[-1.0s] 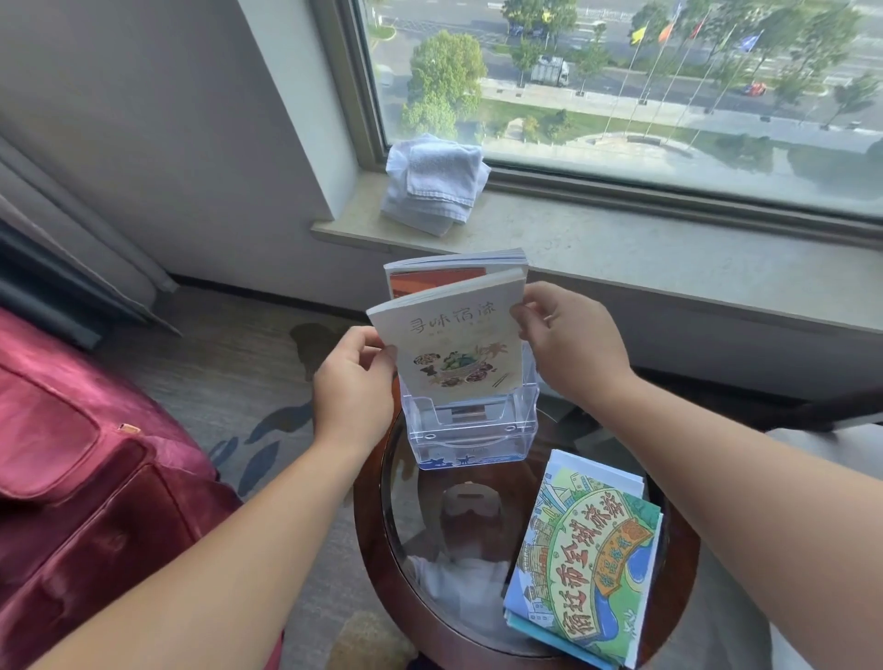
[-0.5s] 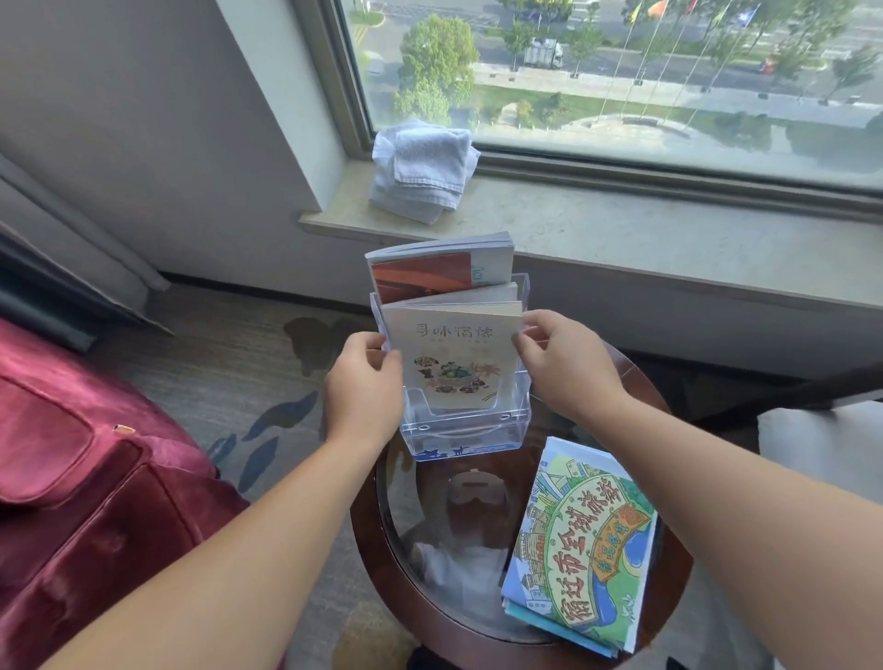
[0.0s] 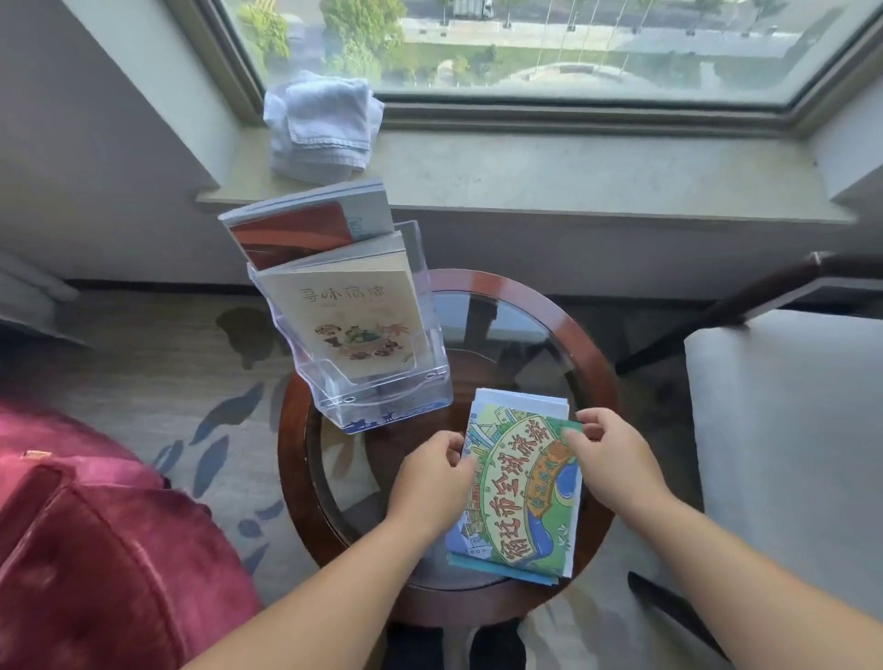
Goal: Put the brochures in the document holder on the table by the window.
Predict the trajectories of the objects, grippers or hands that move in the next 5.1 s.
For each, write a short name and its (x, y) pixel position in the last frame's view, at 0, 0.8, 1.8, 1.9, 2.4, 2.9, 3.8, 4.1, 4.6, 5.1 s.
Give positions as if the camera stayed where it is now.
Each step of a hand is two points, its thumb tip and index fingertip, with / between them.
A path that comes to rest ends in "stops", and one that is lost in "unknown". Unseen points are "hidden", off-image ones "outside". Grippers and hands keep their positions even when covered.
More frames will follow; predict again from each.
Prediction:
colorful green cartoon map brochure: (519, 488) (533, 477) (347, 325) (348, 330) (360, 337) (373, 373) stops
white brochures with blue skyline: (521, 403) (521, 403) (521, 403) (521, 403) (521, 403) (521, 403) (512, 483) (521, 488) (516, 483) (495, 402)
left hand: (469, 448)/(467, 438) (490, 463)/(482, 456) (290, 327)/(283, 323) (290, 329)/(285, 327) (299, 340)/(300, 344) (300, 346)/(295, 343) (478, 470)/(452, 448) (491, 473)/(493, 486) (494, 468)/(504, 456) (459, 418)/(472, 394)
right hand: (563, 424)/(571, 417) (571, 465)/(573, 461) (421, 295)/(414, 303) (420, 299)/(413, 309) (432, 308)/(421, 316) (431, 324)/(433, 322) (553, 472)/(573, 477) (540, 481)/(560, 487) (536, 472)/(547, 474) (537, 395)/(545, 387)

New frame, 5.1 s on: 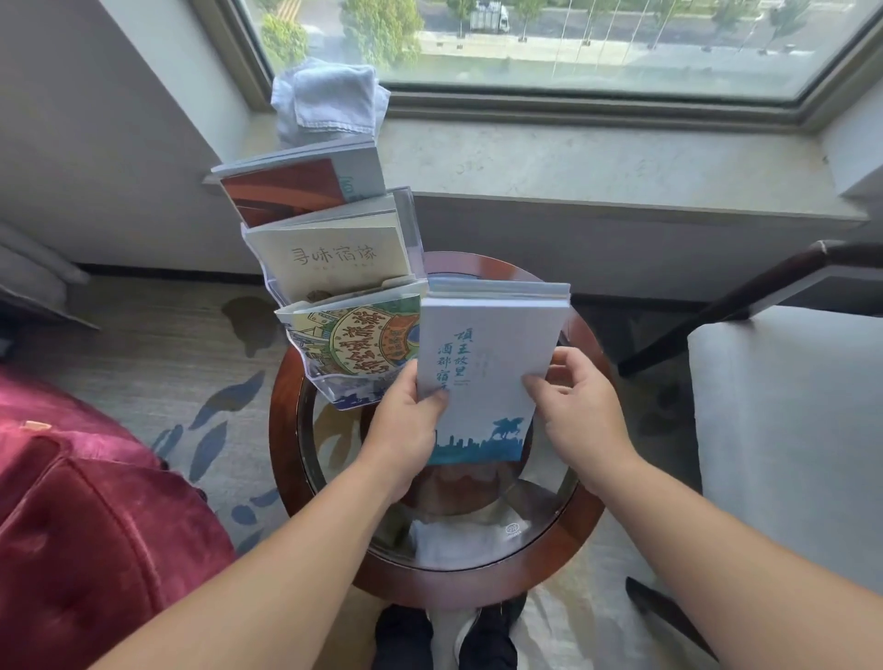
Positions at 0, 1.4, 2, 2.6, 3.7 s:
white brochures with blue skyline: (483, 376) (266, 255) (245, 184) (288, 186) (312, 236)
left hand: (444, 388)/(456, 361) (250, 243)/(253, 197) (194, 181)/(202, 137) (246, 173)/(250, 133) (269, 241)/(271, 224)
right hand: (523, 364)/(531, 357) (395, 234)/(386, 238) (369, 217)/(368, 222) (398, 222)/(398, 230) (391, 239)/(402, 244)

